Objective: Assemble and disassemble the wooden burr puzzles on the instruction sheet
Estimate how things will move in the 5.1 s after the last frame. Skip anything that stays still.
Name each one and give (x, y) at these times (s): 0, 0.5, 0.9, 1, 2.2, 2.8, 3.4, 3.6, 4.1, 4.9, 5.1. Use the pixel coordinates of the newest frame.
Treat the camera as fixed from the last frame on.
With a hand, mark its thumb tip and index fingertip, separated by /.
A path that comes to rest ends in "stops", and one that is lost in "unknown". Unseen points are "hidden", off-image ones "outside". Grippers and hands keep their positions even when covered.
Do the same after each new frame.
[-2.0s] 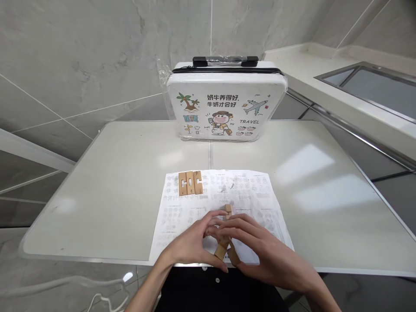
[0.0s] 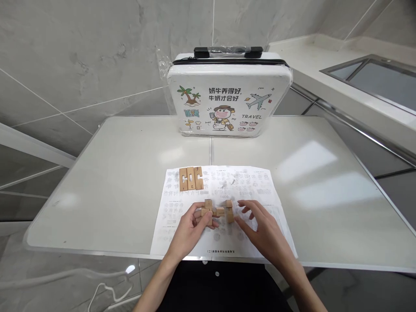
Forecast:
small light wooden burr puzzle: (217, 211) (216, 215) (222, 230) (222, 234) (225, 228) (228, 224) (266, 174) stops
left hand: (213, 210)/(213, 207) (208, 209)/(213, 207) (213, 216)/(221, 211) (215, 217)/(226, 214) (236, 250)/(226, 214) (227, 243)/(223, 204) (210, 217)/(213, 212) (210, 217)/(213, 213) (210, 216)/(212, 213) (203, 192)/(197, 167) (203, 190)/(199, 166)
right hand: (237, 216)/(237, 204) (230, 225)/(230, 221) (229, 235)/(232, 225) (229, 236)/(233, 226) (232, 224)/(229, 228) (237, 218)/(238, 237) (273, 175)/(272, 188) (272, 174)/(273, 187) (273, 178)/(275, 191) (250, 217)/(251, 230) (250, 216)/(251, 229)

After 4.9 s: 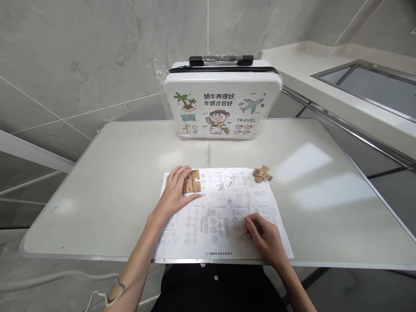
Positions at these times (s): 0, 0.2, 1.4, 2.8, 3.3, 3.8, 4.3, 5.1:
wooden slat with C-shaped notch, marked 1: (184, 185) (184, 184) hidden (210, 210) stops
wooden slat with central slot, marked 2: (189, 182) (189, 182) (221, 221) (208, 208) (209, 220) (207, 227) (210, 234) (219, 250)
wooden slat with C-shaped notch, marked 3: (196, 180) (197, 179) (230, 219) (226, 241) (219, 249) (221, 249) (219, 237) (211, 244)
left hand: (201, 195)/(194, 170) (200, 193)/(196, 169) (236, 239)/(236, 201) (190, 212)/(214, 198) (190, 224)/(215, 212) (193, 238)/(215, 218) (211, 270)/(205, 208) (225, 287)/(220, 219)
right hand: (245, 218)/(247, 231) (246, 218)/(248, 230) (242, 219)/(244, 229) (232, 271)/(226, 245) (227, 280)/(218, 258) (229, 275)/(217, 252) (230, 233)/(231, 240) (225, 240)/(224, 247)

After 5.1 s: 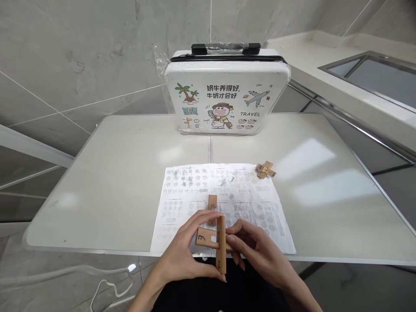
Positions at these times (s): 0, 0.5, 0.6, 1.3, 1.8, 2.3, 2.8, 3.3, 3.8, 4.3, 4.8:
wooden slat with C-shaped notch, marked 1: (213, 207) (213, 207) (213, 207) (208, 202) (228, 222) (229, 224) (226, 225) (225, 224) (259, 192) (260, 183) (249, 171)
wooden slat with central slot, marked 2: (222, 245) (223, 244) (227, 240) (239, 219) hidden hidden hidden (226, 224) (260, 191) (260, 182) (250, 171)
wooden slat with C-shaped notch, marked 3: (213, 239) (214, 239) (219, 235) (232, 217) (221, 219) (235, 222) (234, 222) (230, 223) (261, 190) (261, 183) (251, 170)
left hand: (228, 282)/(222, 214) (229, 286)/(221, 214) (224, 285)/(214, 206) (216, 218)/(206, 184) (237, 248)/(236, 196) (234, 248)/(242, 205) (230, 243)/(240, 209) (226, 248)/(234, 201) (202, 208)/(202, 192) (196, 205)/(197, 194) (195, 205)/(197, 196)
right hand: (228, 235)/(227, 242) (228, 235)/(228, 240) (232, 232)/(232, 238) (246, 223)/(242, 218) (236, 227)/(228, 222) (236, 229)/(227, 223) (236, 228)/(231, 223) (241, 229)/(237, 224) (272, 195)/(276, 193) (270, 186)/(274, 184) (256, 172)/(262, 172)

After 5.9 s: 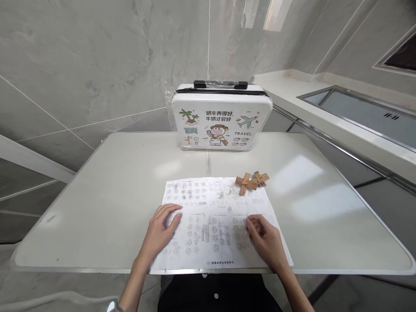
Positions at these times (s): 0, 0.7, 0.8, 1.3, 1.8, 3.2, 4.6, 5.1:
small light wooden burr puzzle: (260, 179) (260, 179) (260, 179) (260, 179) (260, 179) (260, 179) (249, 171) (252, 161)
left hand: (181, 214)/(183, 210) (180, 214)/(182, 211) (180, 214)/(182, 211) (179, 211)/(181, 210) (177, 195)/(179, 193) (173, 177)/(175, 177) (173, 177)/(175, 178) (178, 176)/(179, 177)
right hand: (246, 220)/(246, 225) (246, 220)/(245, 226) (246, 220)/(245, 225) (246, 218)/(245, 223) (246, 218)/(245, 224) (262, 181)/(258, 189) (255, 169)/(259, 170) (256, 164)/(259, 162)

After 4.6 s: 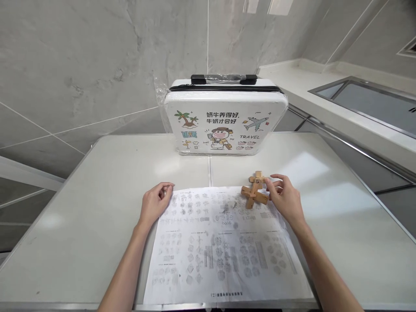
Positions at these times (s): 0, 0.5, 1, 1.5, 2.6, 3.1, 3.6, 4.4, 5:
small light wooden burr puzzle: (258, 180) (264, 173) (210, 196) (209, 206) (213, 206) (212, 214) (204, 203) stops
left hand: (172, 189)/(174, 188) (176, 189)/(178, 189) (213, 208)/(215, 190) (213, 223)/(209, 196) (216, 226)/(214, 193) (210, 233)/(217, 201) (192, 199)/(185, 183) (200, 216)/(200, 194) (207, 216)/(204, 192)
right hand: (265, 180)/(269, 179) (271, 179)/(273, 174) (217, 205)/(219, 205) (220, 205)/(218, 215) (216, 211)/(213, 215) (214, 224)/(216, 235) (214, 215)/(216, 224) (219, 208)/(225, 214) (211, 211)/(217, 210)

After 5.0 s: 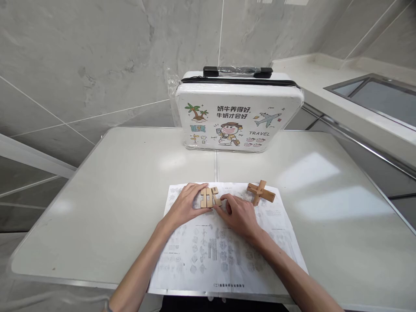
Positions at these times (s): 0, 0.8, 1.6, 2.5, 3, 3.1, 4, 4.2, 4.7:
small light wooden burr puzzle: (210, 198) (185, 191) (177, 189) stops
wooden slat with C-shaped notch, marked 1: (259, 192) (259, 192) (259, 192) (235, 195) (223, 207) (220, 204) (217, 195) (218, 195) (222, 202)
wooden slat with central slot, marked 2: (260, 192) (260, 192) (260, 192) (236, 197) (225, 207) (221, 204) (218, 195) (219, 195) (220, 202)
wooden slat with C-shaped notch, marked 3: (261, 192) (261, 192) (261, 192) (236, 198) (224, 207) (221, 204) (218, 196) (218, 196) (218, 201)
left hand: (211, 209)/(210, 185) (192, 199)/(187, 177) (187, 199)/(178, 176) (216, 198)/(215, 184) (227, 218)/(234, 195) (225, 215)/(229, 190) (221, 205)/(223, 186) (224, 211)/(222, 183) (228, 218)/(224, 183)
right hand: (216, 204)/(222, 204) (219, 202)/(219, 200) (230, 192)/(224, 198) (230, 215)/(225, 224) (219, 229)/(222, 244) (218, 216)/(219, 231) (220, 205)/(226, 219) (221, 204)/(225, 215) (230, 194)/(232, 204)

